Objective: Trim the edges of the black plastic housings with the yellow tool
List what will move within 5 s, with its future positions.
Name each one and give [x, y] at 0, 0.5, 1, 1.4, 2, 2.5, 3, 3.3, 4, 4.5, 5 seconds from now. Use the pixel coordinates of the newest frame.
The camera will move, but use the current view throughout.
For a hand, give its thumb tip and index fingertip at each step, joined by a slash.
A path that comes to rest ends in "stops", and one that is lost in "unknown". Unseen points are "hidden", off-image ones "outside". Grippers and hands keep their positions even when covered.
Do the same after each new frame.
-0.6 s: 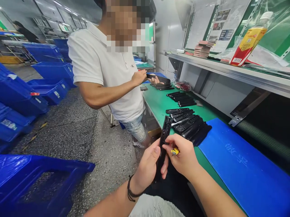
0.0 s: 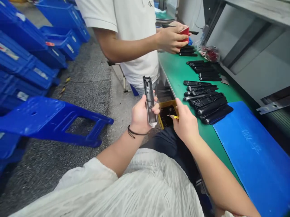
yellow trimming tool: [174, 117] [170, 141] [198, 128] [219, 117] [211, 117] [202, 120] [191, 124] [192, 127] [178, 121] [181, 115] [190, 121]
black plastic housing: [150, 101] [156, 101] [169, 113] [182, 130] [184, 121] [184, 112] [176, 101] [170, 101] [157, 95] [155, 95] [175, 114]
left hand: [145, 97]/[155, 94] [153, 94]/[161, 91] [172, 113]/[172, 96] [181, 126]/[187, 114] [186, 117]/[187, 105] [185, 104]/[187, 95] [178, 93]/[178, 83] [171, 90]/[169, 82] [154, 85]/[155, 80] [152, 84]/[152, 82] [176, 105]/[177, 101]
right hand: [175, 117]/[171, 109] [167, 129]/[163, 131] [199, 109]/[190, 110] [194, 120]/[204, 114] [186, 119]/[196, 117] [175, 126]/[185, 121] [163, 138]/[177, 127] [165, 132]/[179, 133] [167, 125]/[170, 115] [174, 118]/[176, 108] [181, 121]/[185, 126]

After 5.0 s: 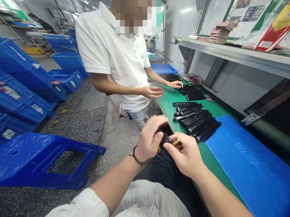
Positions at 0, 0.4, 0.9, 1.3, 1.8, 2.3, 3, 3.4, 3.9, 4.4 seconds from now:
yellow trimming tool: [174, 142] [181, 142] [188, 142] [196, 144] [198, 139] [200, 135] [185, 140] [179, 144] [178, 146] [164, 147]
black plastic housing: [161, 136] [159, 140] [162, 140] [168, 142] [164, 152] [170, 153] [166, 138] [160, 132] [149, 124] [149, 126]
left hand: [160, 128]/[163, 123] [161, 133]/[159, 143] [163, 133]/[162, 144] [166, 131]/[169, 145] [171, 132]/[172, 144] [173, 133]/[173, 145] [168, 113]/[169, 127] [159, 105]/[163, 119] [139, 105]/[145, 112] [136, 110]/[143, 115]
right hand: [165, 143]/[170, 147] [167, 149]/[170, 145] [161, 152]/[175, 150] [168, 144]/[179, 147] [174, 139]/[182, 137] [170, 140]/[183, 140] [161, 147]/[173, 143] [150, 163]/[167, 150] [154, 152]/[166, 155] [158, 146]/[159, 139]

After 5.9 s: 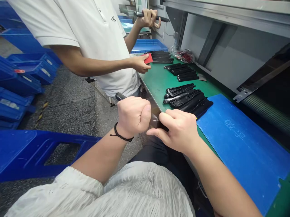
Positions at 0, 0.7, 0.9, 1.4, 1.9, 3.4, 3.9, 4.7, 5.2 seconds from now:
yellow trimming tool: [177, 119] [182, 111] [183, 114] [188, 115] [164, 117] hidden outside [182, 93] [148, 132]
black plastic housing: [137, 110] [151, 111] [151, 113] [153, 115] [140, 112] hidden [210, 110] [206, 109] [203, 109]
black plastic housing: hidden hidden hidden hidden hidden hidden outside [152, 111] [133, 102]
left hand: [150, 107]/[145, 117] [155, 103]/[148, 115] [156, 104]/[149, 115] [159, 107]/[152, 116] [150, 108]/[148, 117] unknown
right hand: [146, 130]/[164, 126] [165, 116]/[170, 119] [157, 120]/[170, 117] [155, 122]/[173, 124] [155, 124]/[164, 123] outside outside [166, 85]/[165, 94] [135, 132]/[141, 128]

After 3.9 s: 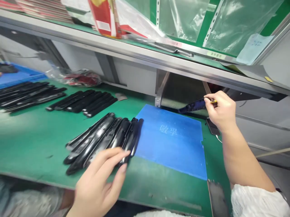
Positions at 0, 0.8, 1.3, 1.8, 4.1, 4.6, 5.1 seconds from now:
yellow trimming tool: [214, 102] outside outside outside [57, 208] outside outside
black plastic housing: [195, 106] outside outside hidden outside outside outside

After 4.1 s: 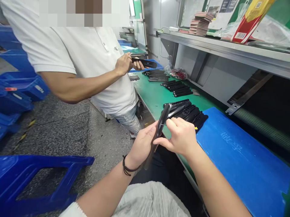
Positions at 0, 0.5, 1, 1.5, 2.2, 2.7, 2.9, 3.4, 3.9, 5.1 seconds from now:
yellow trimming tool: [180, 127] [176, 131] [169, 137] [163, 139] [157, 132] [166, 134] [168, 126] [176, 128] [185, 131] [189, 129]
black plastic housing: [157, 136] [156, 128] [147, 124] [137, 119] [132, 117] [152, 132] [146, 131] [153, 140] [156, 135] [157, 154]
left hand: [157, 126]/[163, 122] [155, 118]/[162, 115] [147, 109]/[154, 108] [134, 110]/[139, 111] [129, 112]/[133, 114] [152, 126]/[155, 127] [147, 121]/[148, 135] [156, 131]/[150, 141] [155, 124]/[154, 141] [158, 127]/[160, 146]
right hand: [151, 140]/[169, 131] [145, 147]/[162, 136] [135, 162]/[154, 141] [141, 146]/[154, 148] [148, 139]/[151, 134] [155, 137]/[160, 141] [167, 127]/[162, 130] [148, 151]/[162, 142] [152, 144]/[168, 138] [159, 135]/[174, 134]

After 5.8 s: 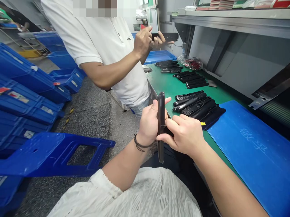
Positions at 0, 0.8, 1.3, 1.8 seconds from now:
yellow trimming tool: [186, 125] [175, 132] [187, 134] [197, 135]
black plastic housing: [161, 127] [150, 115] [142, 112] [149, 106]
left hand: [156, 96]/[170, 99] [139, 87]/[156, 92] [132, 93]/[145, 94] [144, 89]/[152, 91]
right hand: [156, 135]/[170, 129] [146, 152]/[163, 141] [163, 126]/[167, 129] [182, 131]/[172, 115]

